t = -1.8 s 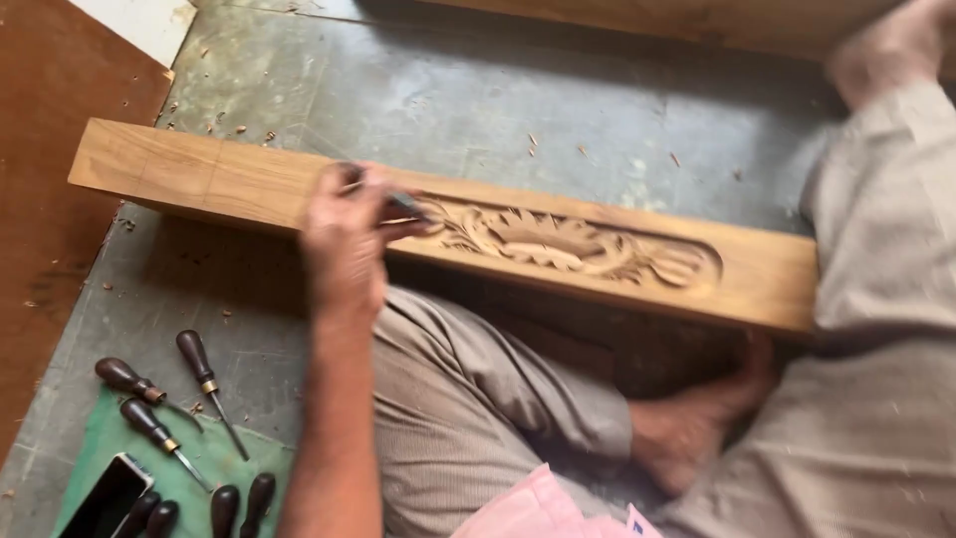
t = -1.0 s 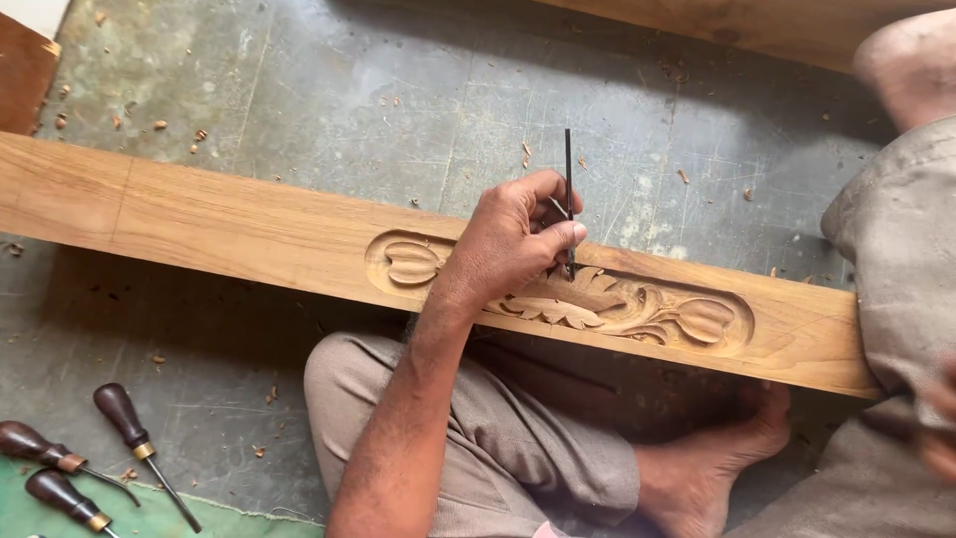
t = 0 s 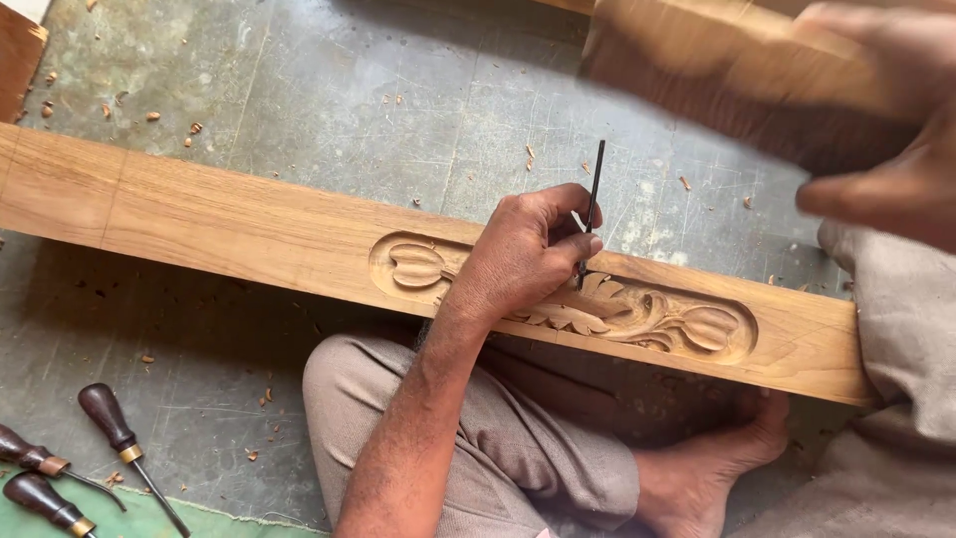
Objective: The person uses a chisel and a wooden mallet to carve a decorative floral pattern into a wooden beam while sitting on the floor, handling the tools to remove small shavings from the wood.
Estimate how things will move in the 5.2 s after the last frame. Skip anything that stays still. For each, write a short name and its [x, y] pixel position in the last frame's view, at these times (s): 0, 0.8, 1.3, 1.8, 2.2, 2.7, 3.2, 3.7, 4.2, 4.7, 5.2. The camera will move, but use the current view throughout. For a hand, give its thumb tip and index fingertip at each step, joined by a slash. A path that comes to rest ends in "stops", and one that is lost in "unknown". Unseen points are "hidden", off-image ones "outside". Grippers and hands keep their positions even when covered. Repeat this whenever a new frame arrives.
thin black metal chisel: [592, 212] [596, 220] [608, 227] [620, 229] [621, 231] [629, 240] [636, 258] [644, 267] [650, 271] [641, 281] [548, 158]
two-tone wooden mallet: [799, 102] [796, 155] [797, 172] [828, 174] [821, 210] [819, 222] [825, 268] [818, 307] [818, 324] [789, 340] [801, 307]
left hand: [597, 243]/[596, 230] [601, 249]/[603, 236] [606, 256]/[613, 243] [615, 260]/[624, 241] [616, 265]/[622, 253] [613, 272]/[623, 262] [612, 284]/[627, 278] [611, 288]/[637, 283] [606, 283]/[635, 286] [604, 295]/[627, 292] [548, 193]/[552, 189]
right hand: [795, 191]/[784, 62] [815, 239]/[813, 103] [804, 249]/[825, 117] [809, 277]/[825, 183] [810, 310]/[833, 231] [810, 313]/[833, 245] [791, 355]/[837, 278] [769, 383]/[851, 284] [756, 391]/[845, 304] [736, 400]/[819, 330] [752, 380]/[812, 300]

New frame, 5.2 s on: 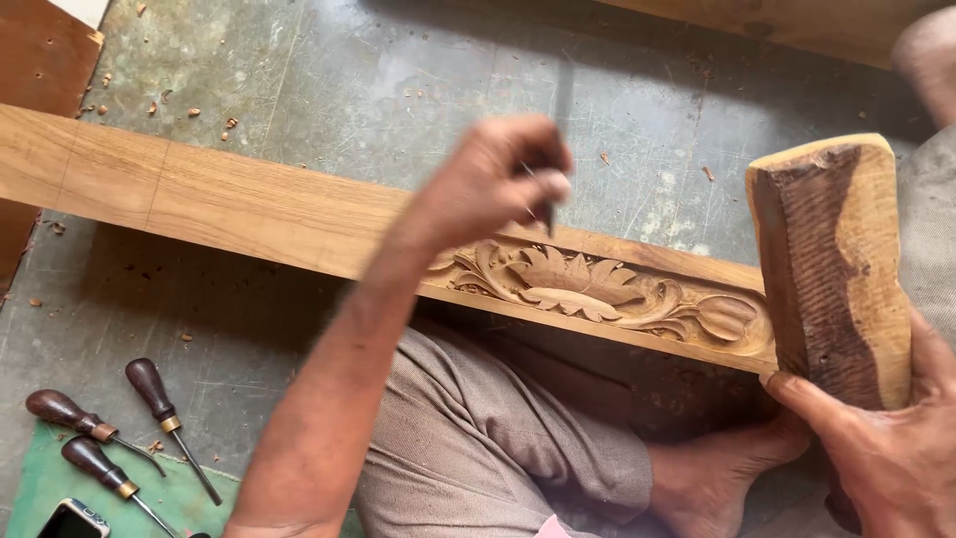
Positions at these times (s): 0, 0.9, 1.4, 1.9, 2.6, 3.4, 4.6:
thin black metal chisel: [559, 146] [615, 203] [611, 198] [607, 192] [587, 183] [591, 186] [555, 203]
two-tone wooden mallet: [834, 299] [801, 158] [816, 131] [841, 104] [819, 63] [798, 60] [724, 83]
left hand: [559, 182]/[563, 178] [611, 236]/[612, 221] [607, 229]/[606, 219] [603, 222]/[600, 214] [595, 218]/[592, 210] [596, 215]/[588, 211] [570, 220]/[565, 223]
right hand: [777, 376]/[847, 292] [793, 255]/[838, 138] [790, 236]/[828, 107] [794, 212]/[813, 129] [787, 194]/[783, 80] [797, 181]/[803, 65] [770, 158]/outside

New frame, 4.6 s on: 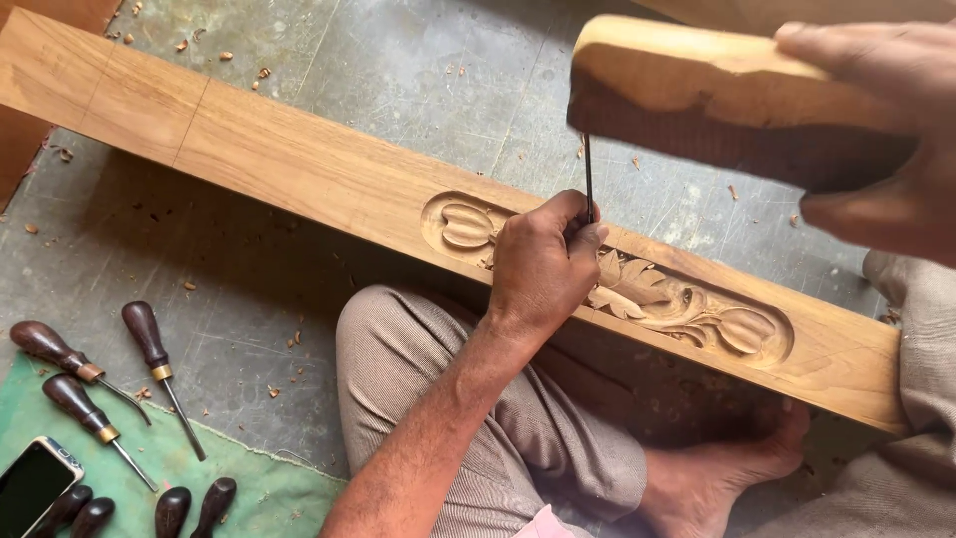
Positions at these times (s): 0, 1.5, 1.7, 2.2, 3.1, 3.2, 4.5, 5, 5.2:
thin black metal chisel: [589, 205] [575, 232] [514, 206] [601, 184] [614, 186] [614, 182] [594, 184] [588, 185] [584, 182]
two-tone wooden mallet: [777, 114] [712, 100] [720, 112] [785, 78] [762, 99] [796, 44] [747, 87] [754, 55] [765, 33]
left hand: [600, 223]/[595, 226] [596, 243]/[591, 250] [547, 219]/[543, 217] [603, 210]/[598, 201] [613, 213]/[610, 207] [612, 212]/[608, 207] [600, 210]/[595, 203] [594, 209]/[591, 208] [592, 211]/[589, 211]
right hand: [803, 189]/[808, 24] [775, 183]/[725, 15] [785, 185]/[744, 21] [797, 180]/[823, 7] [777, 176]/[784, 41] [778, 167]/[785, 44] [783, 163]/[768, 40] [771, 149]/[781, 54] [760, 151]/[776, 53]

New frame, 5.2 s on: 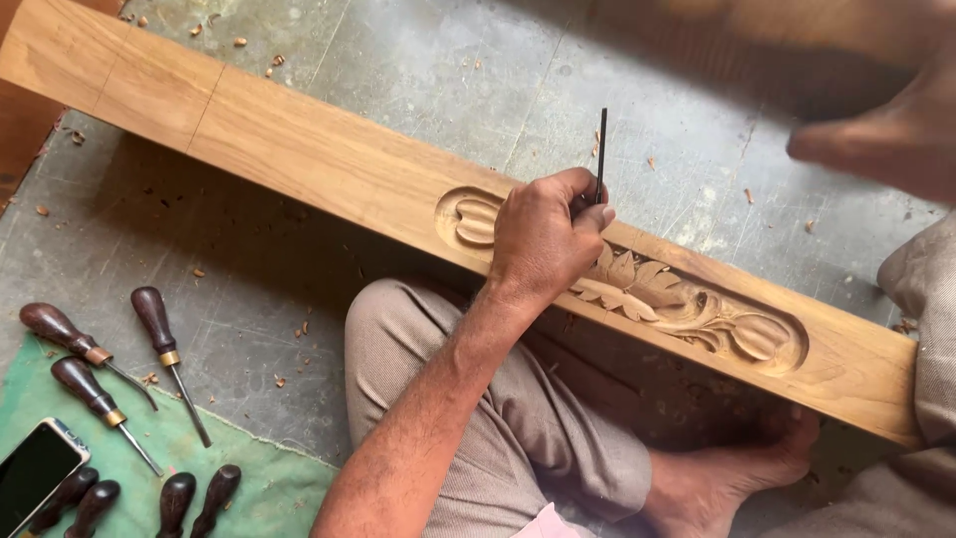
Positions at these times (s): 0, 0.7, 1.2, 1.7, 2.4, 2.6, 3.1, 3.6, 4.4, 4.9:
thin black metal chisel: [599, 182] [596, 198] [594, 190] [589, 197] [582, 214] [580, 215] [578, 226] [544, 182] [577, 180] [584, 178]
two-tone wooden mallet: [792, 37] [764, 65] [794, 31] [753, 56] [729, 69] [718, 79] [691, 79] [733, 72] [759, 59] [775, 4]
left hand: [605, 213]/[602, 212] [605, 219]/[601, 221] [604, 214]/[597, 218] [600, 216]/[596, 223] [598, 224]/[593, 235] [595, 226]/[590, 236] [593, 232]/[591, 243] [561, 192]/[557, 190] [588, 199]/[582, 200] [592, 201]/[589, 202]
right hand: [780, 158]/[802, 59] [792, 151]/[814, 59] [785, 147]/[778, 69] [789, 165]/[752, 33] [772, 169]/[745, 64] [776, 171]/[728, 15] [770, 168]/[704, 32] [784, 167]/outside [792, 157]/outside [773, 146]/[778, 9]

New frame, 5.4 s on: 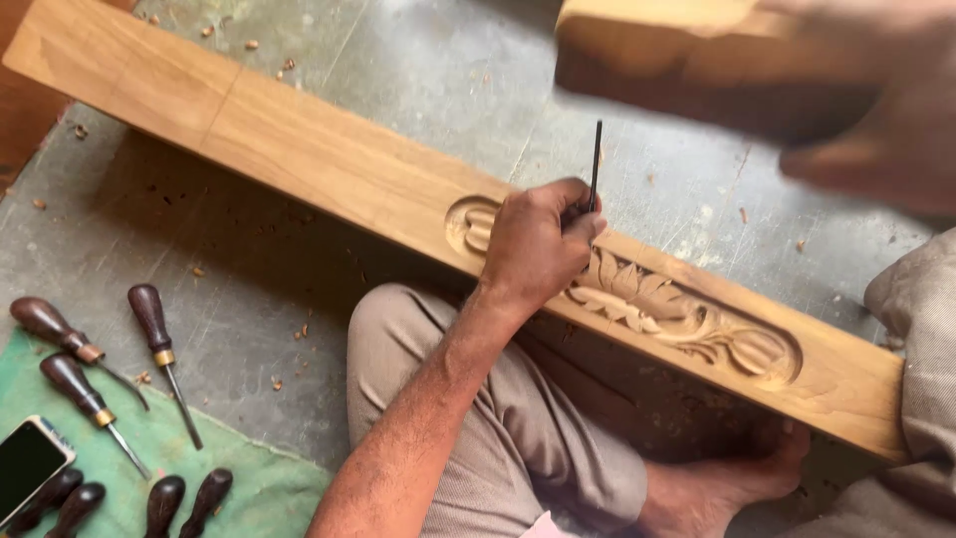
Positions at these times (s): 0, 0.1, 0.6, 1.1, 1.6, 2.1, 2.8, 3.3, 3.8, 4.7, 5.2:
thin black metal chisel: [593, 193] [592, 186] [589, 192] [584, 200] [581, 197] [578, 203] [572, 229] [567, 231] [562, 231] [588, 271] [624, 196]
two-tone wooden mallet: [747, 67] [794, 30] [749, 61] [727, 89] [745, 50] [740, 50] [671, 124] [653, 105] [630, 101] [619, 131] [880, 273]
left hand: [599, 215]/[595, 212] [598, 214]/[593, 212] [599, 214]/[593, 215] [598, 217]/[589, 220] [593, 218]/[586, 226] [590, 225]/[586, 234] [587, 234]/[585, 245] [583, 236]/[580, 245] [579, 240]/[580, 247] [599, 269]/[601, 281] [630, 220]/[632, 213]
right hand: [773, 169]/[757, 53] [773, 169]/[757, 53] [768, 168]/[737, 56] [779, 165]/[743, 56] [759, 175]/[716, 62] [758, 173]/[726, 59] [738, 183]/[693, 50] [724, 168]/[646, 37] [722, 162]/[631, 42] [717, 154]/[617, 41] [853, 350]/[816, 290]

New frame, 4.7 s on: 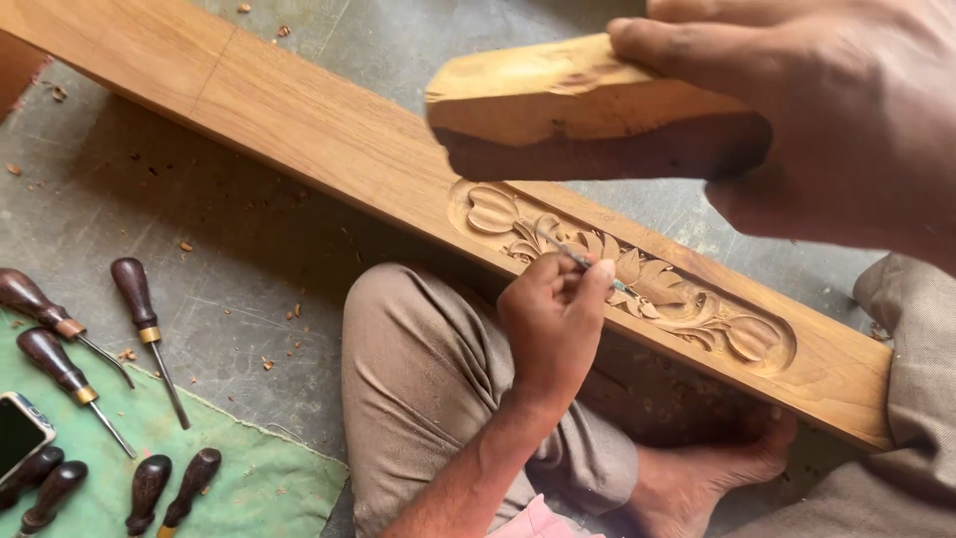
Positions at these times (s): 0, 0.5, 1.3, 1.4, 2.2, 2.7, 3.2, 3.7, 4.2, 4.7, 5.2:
thin black metal chisel: [584, 263] [621, 188] [670, 225] [672, 228] [674, 228] [671, 227] [667, 235] [667, 239] [672, 242] [675, 246] [679, 252]
two-tone wooden mallet: [627, 120] [867, 267] [846, 285] [850, 256] [867, 208] [870, 191] [842, 234] [825, 248] [869, 243] [859, 242] [836, 280]
left hand: [596, 261]/[597, 273] [626, 212]/[628, 205] [665, 251]/[663, 241] [664, 252]/[663, 243] [663, 255]/[663, 247] [659, 256]/[660, 248] [655, 260]/[659, 252] [656, 267]/[660, 253] [660, 270]/[660, 257] [662, 273]/[668, 263] [662, 277]/[666, 267]
right hand: [725, 146]/[631, 24] [842, 342]/[803, 283] [801, 362]/[794, 347] [803, 361]/[804, 309] [794, 296]/[821, 238] [802, 286]/[870, 186] [798, 296]/[843, 222] [800, 312]/[847, 240] [793, 303]/[829, 251] [798, 317]/[837, 248] [787, 334]/[813, 304]

